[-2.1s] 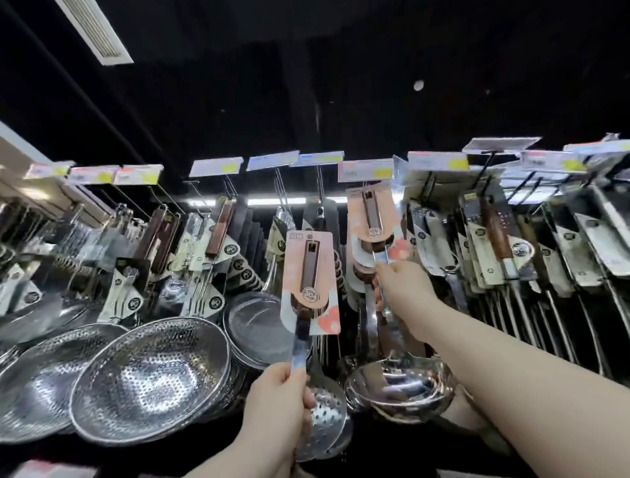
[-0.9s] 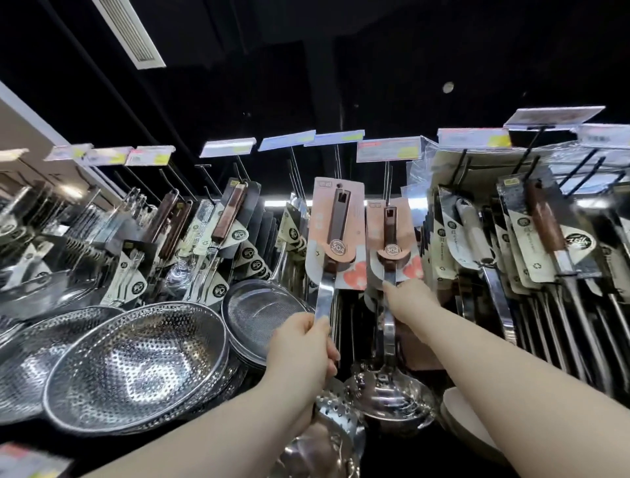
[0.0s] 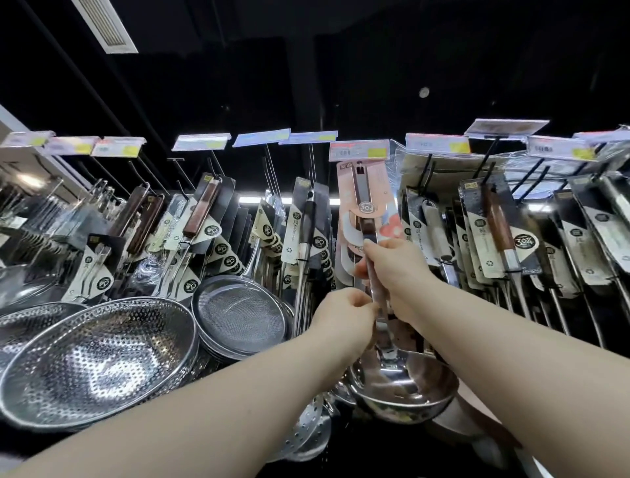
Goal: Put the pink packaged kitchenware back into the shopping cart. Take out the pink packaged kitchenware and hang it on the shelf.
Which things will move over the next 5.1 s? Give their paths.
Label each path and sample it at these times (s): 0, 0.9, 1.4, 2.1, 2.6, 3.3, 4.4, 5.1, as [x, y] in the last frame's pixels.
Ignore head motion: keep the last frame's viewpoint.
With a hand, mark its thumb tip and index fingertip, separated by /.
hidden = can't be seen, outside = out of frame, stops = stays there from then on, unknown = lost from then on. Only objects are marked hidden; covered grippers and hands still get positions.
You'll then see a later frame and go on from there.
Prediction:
steel ladle with pink card: [377, 283] [375, 279] [377, 282] [363, 299] [367, 300] hidden hidden hidden
left hand: [376, 295]/[388, 308] [373, 289]/[380, 304] [372, 298]/[379, 310] [357, 326]/[354, 323] [339, 333]/[325, 320] outside unknown
right hand: [366, 243]/[361, 253] [364, 234]/[364, 231] [365, 242]/[363, 245] [358, 267]/[356, 273] [366, 280]/[378, 285] unknown

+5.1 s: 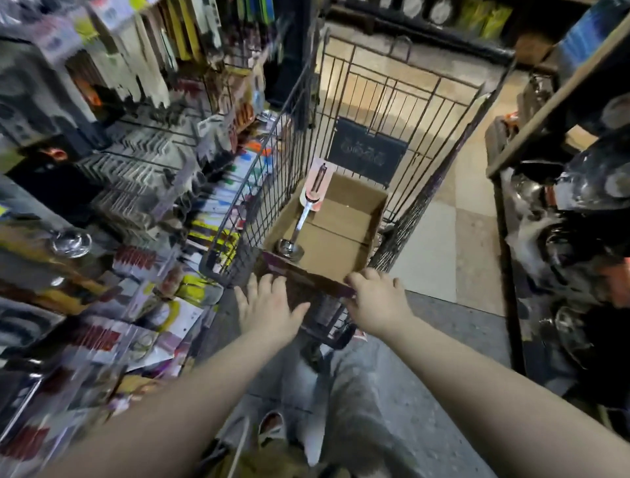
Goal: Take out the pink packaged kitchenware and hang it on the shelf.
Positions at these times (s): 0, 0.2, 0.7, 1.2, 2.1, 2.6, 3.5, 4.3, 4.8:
steel ladle with pink card: [306, 211] [306, 211] [306, 211] [306, 210] [309, 180] [237, 270] hidden hidden hidden
left hand: [306, 297]/[281, 273] [305, 269]/[281, 254] [313, 229]/[298, 221] [307, 223]/[296, 223] [313, 207]/[314, 213] [267, 305]/[287, 313] unknown
right hand: [342, 296]/[346, 277] [335, 261]/[335, 251] [331, 215]/[330, 214] [305, 203]/[314, 208] [305, 166]/[307, 168] [208, 247]/[224, 256] unknown

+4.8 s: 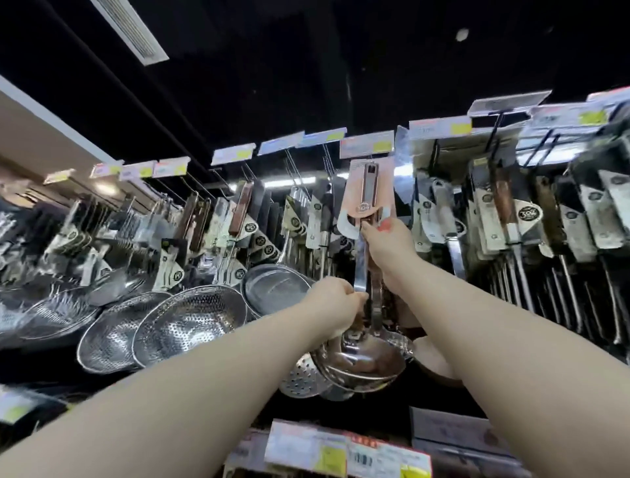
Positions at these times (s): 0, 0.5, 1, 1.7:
steel ladle with pink card: [362, 261] [364, 251] [370, 264] [375, 270]
left hand: [366, 289]/[355, 310] [368, 273]/[363, 290] [376, 285]/[369, 297] [377, 317]/[373, 319]
right hand: [357, 220]/[362, 231] [364, 214]/[368, 226] [366, 227]/[374, 235] [370, 259]/[387, 241]

